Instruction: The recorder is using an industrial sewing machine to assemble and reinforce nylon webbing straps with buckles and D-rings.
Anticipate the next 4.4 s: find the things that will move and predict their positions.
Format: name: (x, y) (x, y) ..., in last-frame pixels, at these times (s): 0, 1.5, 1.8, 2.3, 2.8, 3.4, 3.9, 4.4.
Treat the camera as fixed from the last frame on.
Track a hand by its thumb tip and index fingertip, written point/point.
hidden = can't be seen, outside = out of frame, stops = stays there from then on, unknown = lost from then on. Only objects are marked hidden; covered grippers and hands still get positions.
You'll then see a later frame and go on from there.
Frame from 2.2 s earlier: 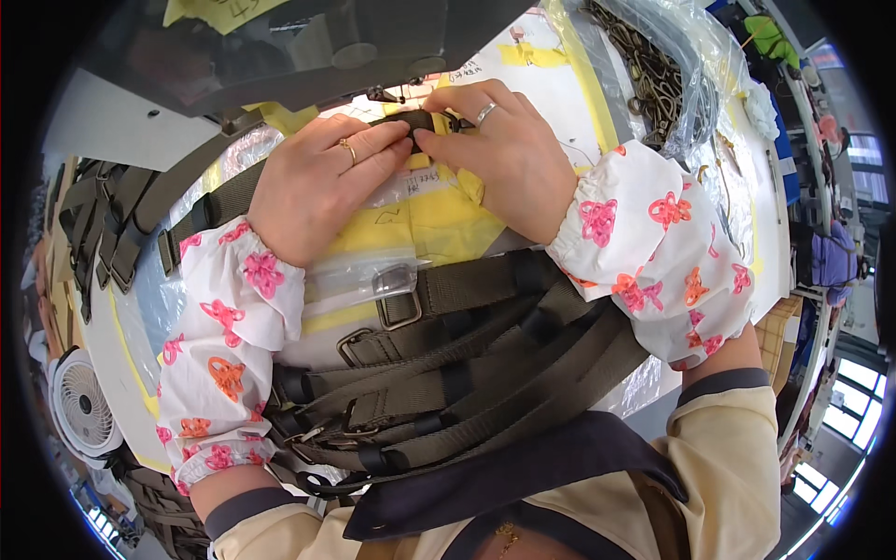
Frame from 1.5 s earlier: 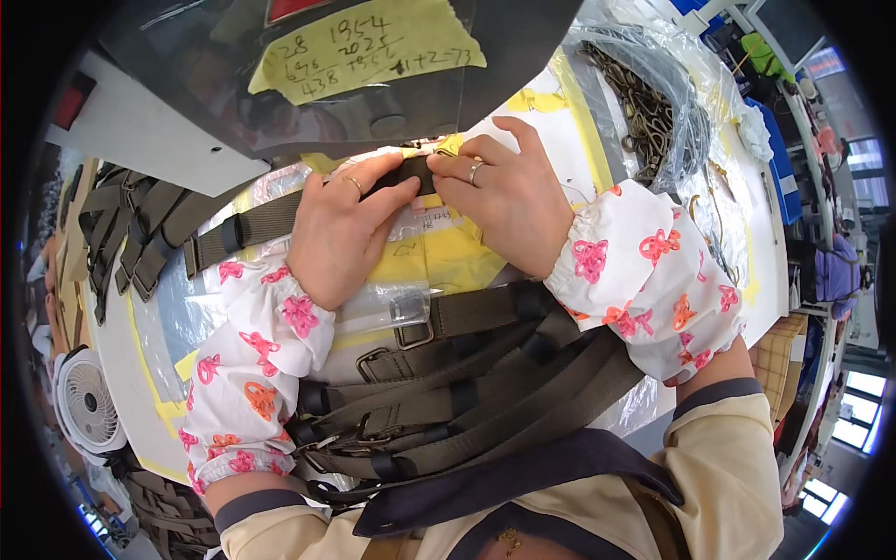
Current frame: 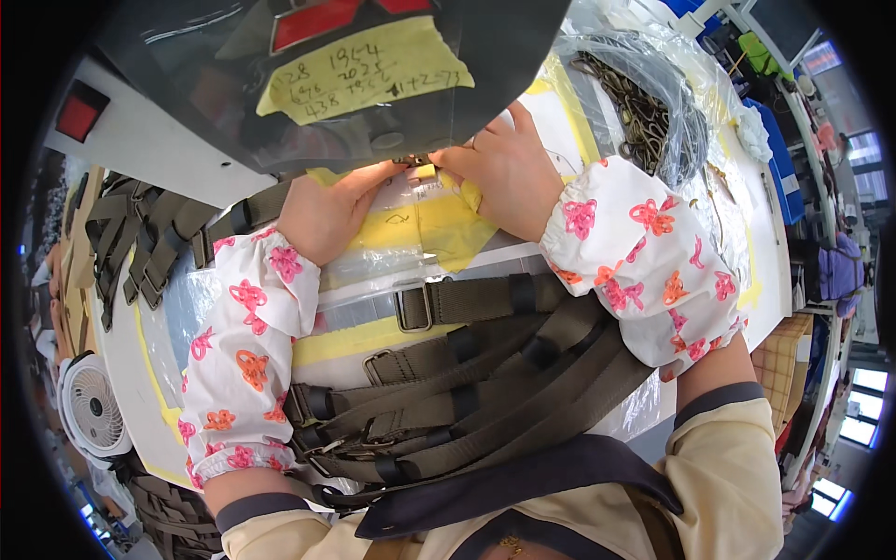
olive webbing strap with buckle and snap hook: (269, 204) (262, 203) (262, 209) (324, 217) (274, 237) stops
bunch of olive straps with metal hardware: (168, 231) (168, 231) (168, 231) (221, 223) (196, 260) (181, 220) (163, 300) (161, 306)
small thread snips: (721, 182) (721, 182) (721, 182) (721, 182) (721, 182) (721, 182) (300, 218) (308, 217)
left hand: (365, 183)/(384, 165) (362, 180)/(384, 164) (362, 193)/(375, 167) (260, 192)/(259, 122) (204, 209)/(213, 185) (199, 205)/(196, 192) (164, 329)/(154, 309) (164, 338)/(154, 316)
right hand: (469, 175)/(441, 162) (467, 175)/(434, 161) (463, 167)/(447, 158) (496, 217)/(476, 199) (625, 211)/(639, 203) (731, 236)/(727, 201) (300, 255)/(297, 214) (315, 239)/(321, 213)

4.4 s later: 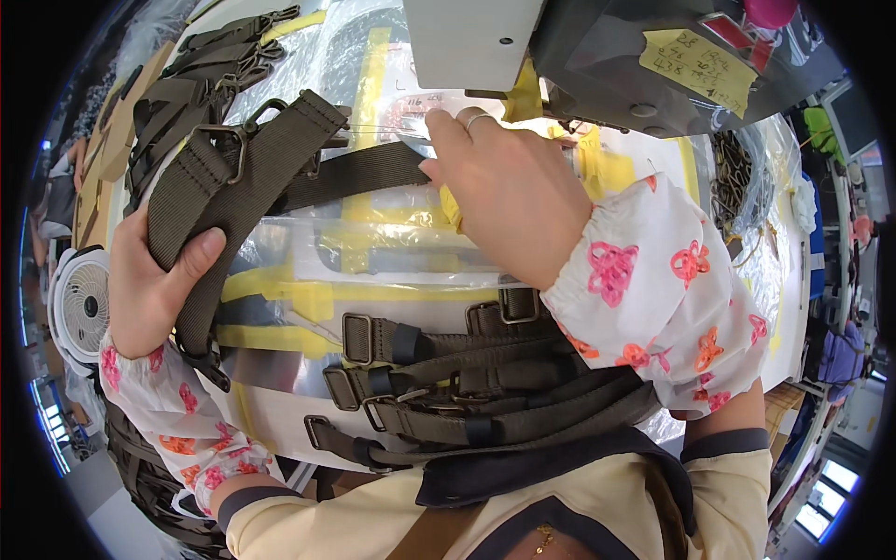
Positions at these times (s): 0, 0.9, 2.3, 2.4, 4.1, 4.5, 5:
olive webbing strap with buckle and snap hook: (350, 171) (350, 171) (405, 151) (380, 93) (317, 104) stops
olive webbing strap with buckle: (529, 304) (529, 304) (613, 294) (606, 295) (452, 222) (413, 139) (387, 147)
bunch of olive straps with metal hardware: (231, 189) (194, 98) stops
small thread snips: (424, 148) (590, 218) (773, 236) stops
left hand: (217, 232)/(204, 206) (150, 128)/(146, 110) (392, 161)/(445, 121) (357, 96)/(411, 73) (531, 272)/(567, 214) (449, 149)/(438, 142) (433, 146)/(410, 142)
right hand: (440, 170)/(457, 146) (591, 241)/(583, 183) (612, 274)/(616, 247) (608, 300)/(612, 263) (716, 187)/(710, 172) (734, 177)/(738, 167) (732, 178)/(732, 164)

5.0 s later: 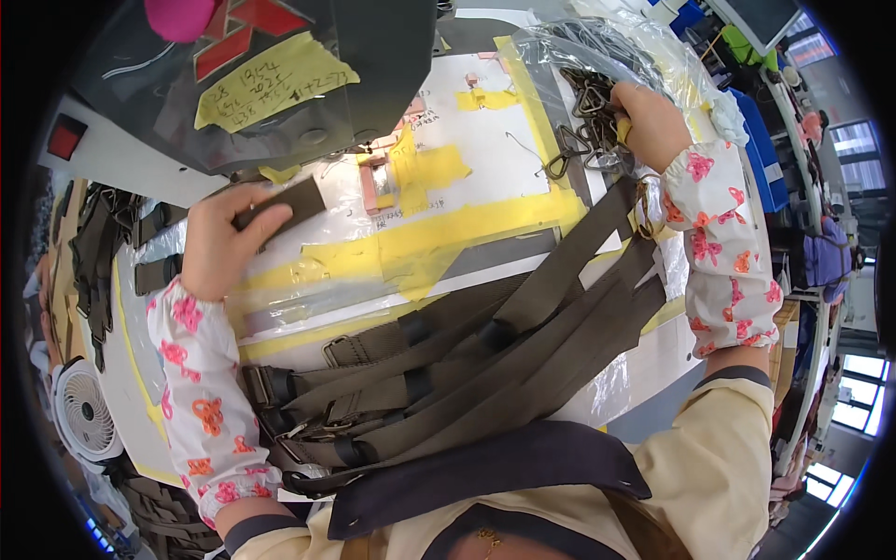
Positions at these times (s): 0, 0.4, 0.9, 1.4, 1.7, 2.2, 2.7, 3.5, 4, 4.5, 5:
olive webbing strap with buckle and snap hook: (165, 217) (229, 217) (209, 180) stops
olive webbing strap with buckle: (245, 221) (185, 268) (204, 245) (140, 284) (147, 316) (207, 216) (259, 287) (363, 271) (280, 274) (359, 276) (330, 217)
metal snap hook with triangular ring: (619, 119) (453, 172) (423, 203) (430, 193) (435, 197) (426, 194) (411, 196) (423, 232) (442, 244) (419, 238) (465, 241)
left hand: (278, 206)/(264, 208) (318, 225)/(311, 220) (211, 217)/(212, 210) (228, 163)/(227, 151) (225, 169)/(224, 157) (195, 201)/(193, 197) (369, 209)/(357, 205) (391, 206)/(391, 189) (390, 231)/(397, 185) (386, 212)/(380, 214) (371, 231)/(368, 197)
right hand: (623, 115)/(617, 100) (478, 177)/(482, 160) (433, 205)/(428, 193) (420, 194)/(430, 185) (424, 199)/(429, 188) (414, 191)/(416, 180) (394, 205)/(403, 182) (407, 194)/(409, 235) (409, 181)/(407, 219) (400, 199)/(415, 203) (403, 167)/(388, 202)

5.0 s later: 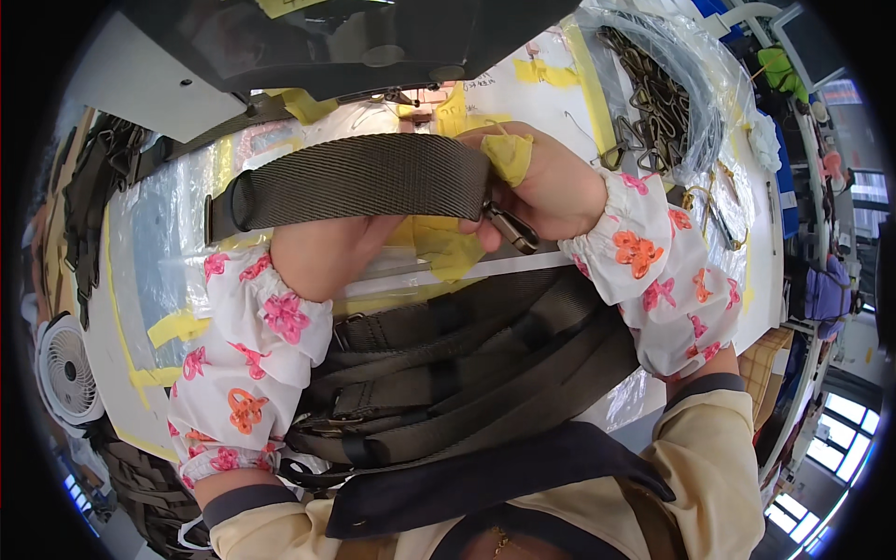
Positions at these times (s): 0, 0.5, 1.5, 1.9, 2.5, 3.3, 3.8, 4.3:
olive webbing strap with buckle: (357, 176) (365, 129) (318, 159) (272, 169) (268, 160) (267, 143) (249, 128) (276, 151)
metal snap hook with triangular ring: (507, 224) (486, 133) (449, 135) (434, 137) (439, 119) (429, 102) (423, 103) (433, 118)
left hand: (401, 198)/(403, 160) (404, 158)/(432, 130) (391, 199)/(417, 162) (387, 172)/(411, 145) (381, 166)/(402, 142) (365, 137)/(392, 114) (362, 129)/(378, 108) (377, 163)/(396, 145)
right hand: (450, 132)/(425, 168) (448, 144)/(456, 104) (464, 167)/(438, 141) (465, 166)/(447, 142) (465, 168)/(446, 146) (472, 140)/(448, 125) (467, 132)/(441, 111) (485, 170)/(439, 135)

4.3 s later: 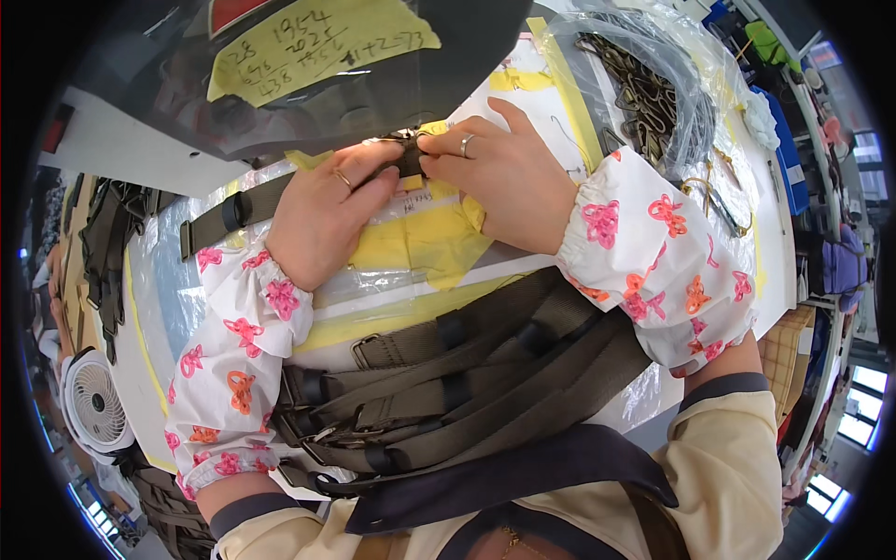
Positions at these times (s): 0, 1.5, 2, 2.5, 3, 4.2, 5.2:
olive webbing strap with buckle: (277, 196) (280, 174) (246, 224) (209, 218) stops
olive webbing strap with buckle: hidden (483, 312) (483, 312) (483, 312) (289, 297) (304, 248) (305, 255)
metal snap hook with triangular ring: (424, 144) (434, 134) (352, 208) (308, 170) stops
metal snap hook with triangular ring: hidden hidden hidden hidden hidden (479, 155) (474, 223)
left hand: (376, 194)/(391, 175) (296, 180)/(297, 150) (146, 238)/(152, 206) (259, 333)/(258, 306) (163, 318)/(159, 309) (414, 206)/(398, 197) (420, 195)/(400, 187)
right hand: (481, 189)/(432, 160) (463, 149)/(438, 137) (385, 213)/(365, 205) (404, 300)/(387, 295) (403, 320)/(426, 294) (502, 145)/(493, 133) (452, 170)/(444, 207)

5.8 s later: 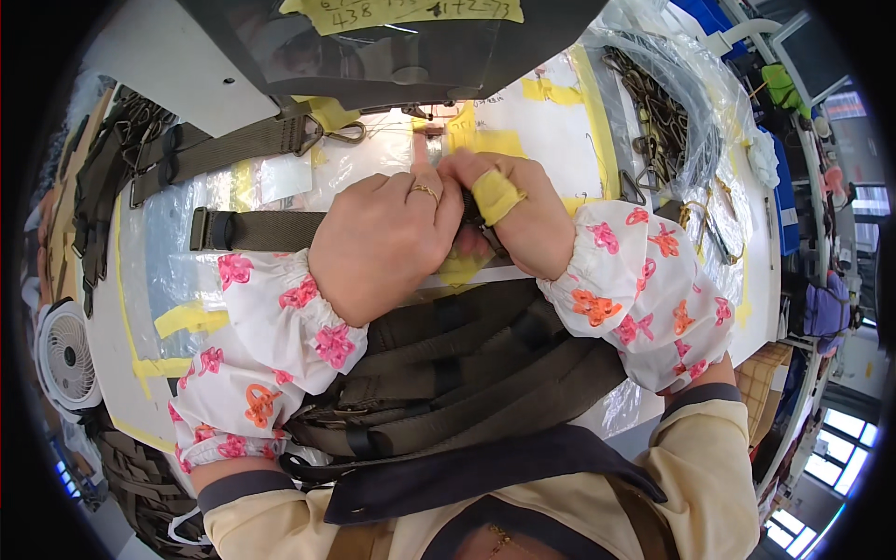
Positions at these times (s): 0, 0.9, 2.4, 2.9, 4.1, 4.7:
olive webbing strap with buckle: (308, 231) (292, 225) (335, 154) (317, 153) (279, 179) (281, 181)
metal snap hook with triangular ring: (486, 232) (476, 227) (462, 152) hidden (454, 149) (447, 137)
left hand: (417, 214)/(447, 169) (441, 201)/(443, 183) (412, 180)/(432, 146) (399, 202)/(429, 169) (406, 180)/(424, 153) (400, 181)/(428, 157)
right hand: (461, 161)/(444, 196) (448, 140)/(444, 162) (460, 159)/(454, 129) (467, 180)/(447, 157) (474, 177)/(459, 160) (478, 185)/(459, 161)

